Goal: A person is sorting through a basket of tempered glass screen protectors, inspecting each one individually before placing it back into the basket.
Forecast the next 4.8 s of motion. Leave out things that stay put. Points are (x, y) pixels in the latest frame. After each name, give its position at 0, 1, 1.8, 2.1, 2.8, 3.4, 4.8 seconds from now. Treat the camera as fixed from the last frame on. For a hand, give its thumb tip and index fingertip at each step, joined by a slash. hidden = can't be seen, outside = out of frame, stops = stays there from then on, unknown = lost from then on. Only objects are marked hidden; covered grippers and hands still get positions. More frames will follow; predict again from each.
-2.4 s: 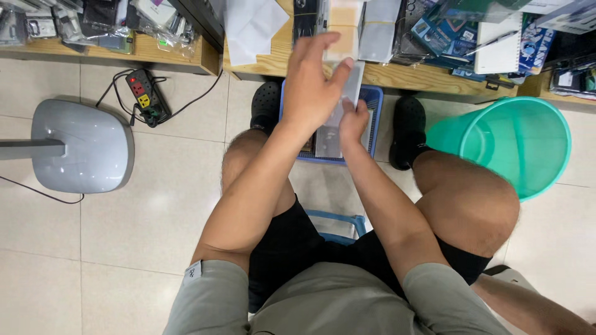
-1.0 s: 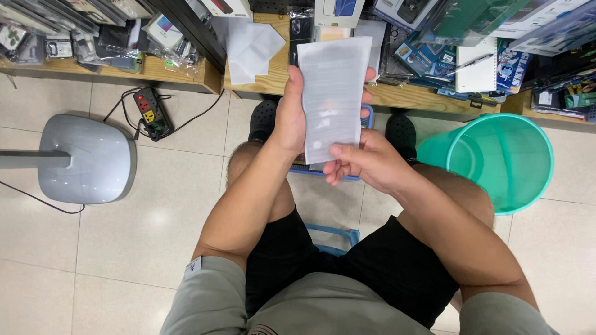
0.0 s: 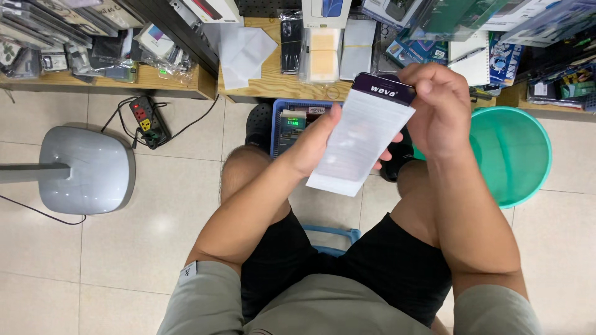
white translucent sleeve: (359, 142) (367, 170) (318, 172) (314, 171) (292, 162) (286, 160) (307, 179)
Weva tempered glass screen protector: (367, 128) (461, 70) (351, 131) (345, 123) (315, 108) (307, 103) (333, 131)
left hand: (337, 102)/(391, 123) (359, 130)/(404, 152) (325, 94)/(379, 104) (317, 91)/(368, 101) (279, 74)/(341, 84) (267, 72)/(328, 73) (310, 95)/(355, 89)
right hand: (422, 86)/(410, 90) (545, 29)/(542, 47) (388, 82)/(387, 96) (378, 108)/(373, 57) (337, 167)/(319, 119) (329, 181)/(310, 138) (327, 165)/(319, 106)

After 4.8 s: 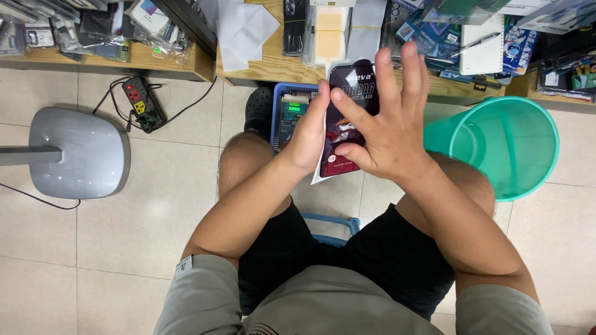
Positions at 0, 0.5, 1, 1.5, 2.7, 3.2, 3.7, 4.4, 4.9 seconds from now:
white translucent sleeve: (318, 171) (298, 158) (288, 150) (277, 147) (306, 164) (327, 179) (318, 175) (315, 174) (303, 163)
Weva tempered glass screen protector: (346, 121) (322, 98) (309, 88) (292, 81) (329, 102) (357, 132) (351, 125) (349, 122) (334, 110)
left hand: (323, 81)/(371, 75) (283, 56)/(350, 65) (262, 48)/(342, 56) (241, 44)/(314, 40) (287, 67)/(333, 35) (334, 102)/(382, 87) (317, 92)/(369, 89) (323, 85)/(365, 74) (301, 65)/(348, 38)
right hand: (340, 158)/(335, 93) (316, 188)/(298, 139) (333, 187)/(311, 141) (333, 188)/(312, 141) (330, 191)/(306, 150) (357, 163)/(346, 100) (372, 138)/(384, 65) (356, 145)/(354, 81) (324, 184)/(307, 131)

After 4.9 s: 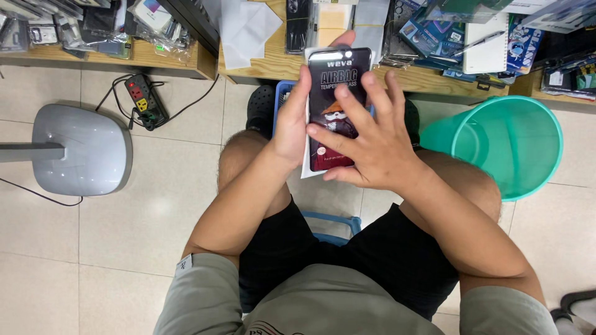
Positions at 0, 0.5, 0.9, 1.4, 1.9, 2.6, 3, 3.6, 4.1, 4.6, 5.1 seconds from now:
white translucent sleeve: (305, 162) (284, 150) (285, 152) (308, 170) (311, 167) (287, 149) (285, 147) (310, 167) (330, 164) (343, 118) (326, 81)
Weva tempered glass screen protector: (336, 110) (305, 86) (314, 93) (349, 122) (344, 114) (306, 84) (305, 83) (352, 121) (359, 112) (360, 96) (447, 55)
left hand: (304, 64)/(351, 38) (259, 46)/(305, 13) (272, 45)/(326, 22) (327, 81)/(373, 99) (318, 69)/(367, 51) (261, 43)/(311, 17) (261, 42)/(327, 39) (324, 72)/(385, 92) (349, 84)/(372, 65) (352, 83)/(363, 61) (304, 56)/(317, 46)
right hand: (326, 184)/(309, 130) (313, 199)/(292, 156) (343, 181)/(319, 134) (381, 134)/(378, 67) (333, 174)/(319, 115) (341, 188)/(318, 146) (355, 183)/(332, 144) (395, 138)/(390, 73) (355, 120)/(407, 46) (345, 111)/(398, 48) (480, 67)/(432, 22)

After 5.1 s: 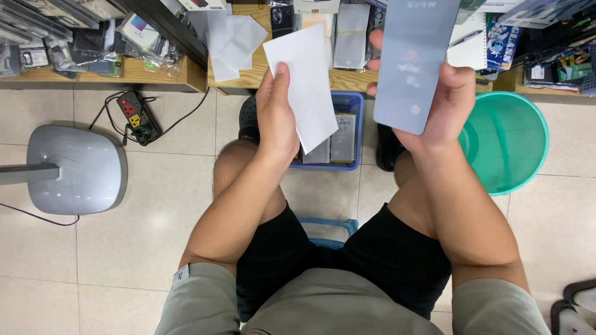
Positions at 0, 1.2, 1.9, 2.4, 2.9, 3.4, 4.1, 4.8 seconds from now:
white translucent sleeve: (304, 88) (326, 99) (326, 100) (325, 101) (325, 102) (332, 102) (339, 103) (349, 93)
Weva tempered glass screen protector: (414, 58) (389, 102) (386, 87) (379, 92) (381, 89) (396, 94) (442, 69) (455, 43)
left hand: (281, 67)/(294, 56) (312, 74)/(327, 82) (314, 73)/(331, 74) (317, 73)/(334, 76) (314, 76)/(331, 75) (315, 77)/(331, 82) (335, 90)/(333, 99) (346, 98)/(345, 91)
right hand: (444, 67)/(398, 28) (420, 114)/(376, 48) (424, 95)/(371, 48) (418, 89)/(365, 52) (404, 100)/(364, 50) (427, 91)/(367, 71) (471, 90)/(427, 27) (470, 52)/(500, 9)

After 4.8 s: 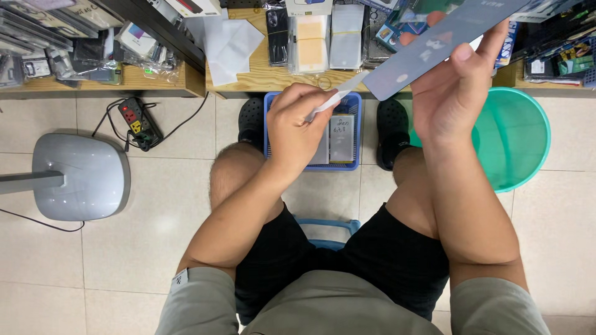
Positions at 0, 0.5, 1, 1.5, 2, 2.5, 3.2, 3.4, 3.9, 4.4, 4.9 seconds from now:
white translucent sleeve: (339, 95) (341, 100) (343, 125) (337, 124) (322, 106) (352, 126) (335, 132) stops
Weva tempered glass screen protector: (442, 42) (416, 52) (371, 78) (338, 123) (322, 108) (352, 126) (335, 132) stops
white translucent sleeve: (321, 147) (321, 147) (321, 147) (321, 147) (321, 147) (321, 147) (321, 147) (321, 147) (321, 147) (316, 142) (303, 98)
Weva tempered glass screen protector: (321, 147) (321, 147) (321, 147) (321, 147) (321, 147) (321, 147) (321, 147) (321, 147) (321, 147) (316, 142) (303, 98)
left hand: (337, 99)/(335, 92) (329, 104)/(339, 95) (346, 108)/(349, 109) (340, 101)/(327, 119) (317, 80)/(315, 72) (293, 83)/(290, 69) (297, 85)/(296, 73) (291, 85)/(293, 76) (299, 88)/(301, 79) (294, 86)/(295, 80) (294, 72)/(274, 50)
right hand: (458, 50)/(488, 5) (422, 52)/(484, 10) (410, 63)/(409, 26) (373, 80)/(359, 77) (345, 87)/(347, 81) (368, 112)/(363, 113) (335, 140)/(338, 134) (338, 139)/(345, 127) (324, 137)/(336, 129) (324, 142)/(327, 144) (334, 91)/(334, 95)

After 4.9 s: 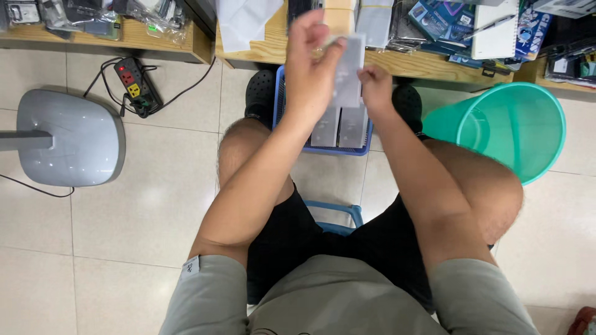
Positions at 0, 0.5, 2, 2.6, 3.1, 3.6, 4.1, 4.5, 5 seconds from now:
white translucent sleeve: (344, 73) (537, 9) hidden hidden outside outside (569, 124) outside outside
Weva tempered glass screen protector: (344, 73) (537, 9) hidden hidden outside outside outside hidden hidden
left hand: (341, 42)/(322, 14) (375, 5)/(383, 5) (342, 37)/(420, 44) (375, 65)/(435, 80) (397, 98)/(450, 118) (407, 121)/(456, 150) (392, 110)/(436, 147) (393, 92)/(457, 116) (387, 87)/(448, 109)
right hand: (359, 71)/(358, 74) (412, 46)/(413, 42) (391, 117)/(380, 92) (495, 56)/(471, 51) (520, 57)/(518, 65) outside outside (543, 32)/(452, 39) (502, 43)/(431, 54)

